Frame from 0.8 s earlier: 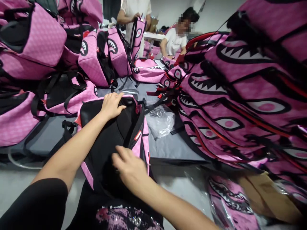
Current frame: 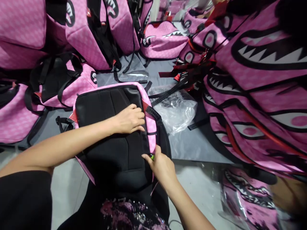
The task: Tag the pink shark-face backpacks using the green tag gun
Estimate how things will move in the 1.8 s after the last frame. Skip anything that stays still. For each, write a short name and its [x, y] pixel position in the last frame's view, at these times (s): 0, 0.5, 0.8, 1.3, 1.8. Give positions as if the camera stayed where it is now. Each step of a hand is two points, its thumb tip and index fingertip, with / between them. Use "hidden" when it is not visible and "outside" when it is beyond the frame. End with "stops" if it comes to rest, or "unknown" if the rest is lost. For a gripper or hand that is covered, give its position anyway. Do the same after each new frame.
pink backpack with black back panel: [114, 135] [114, 134] [113, 131] [111, 126] [111, 125]
green pen-shaped tag tool: [153, 157] [166, 144] [166, 127] [158, 128] [159, 126]
left hand: [144, 125]/[136, 118] [138, 131]/[136, 119] [137, 129]/[136, 123] [138, 128]/[137, 128] [137, 126]/[138, 128]
right hand: [145, 153]/[154, 148] [179, 129]/[161, 132] [151, 125]/[155, 122] [146, 124]/[147, 127] [145, 122]/[147, 125]

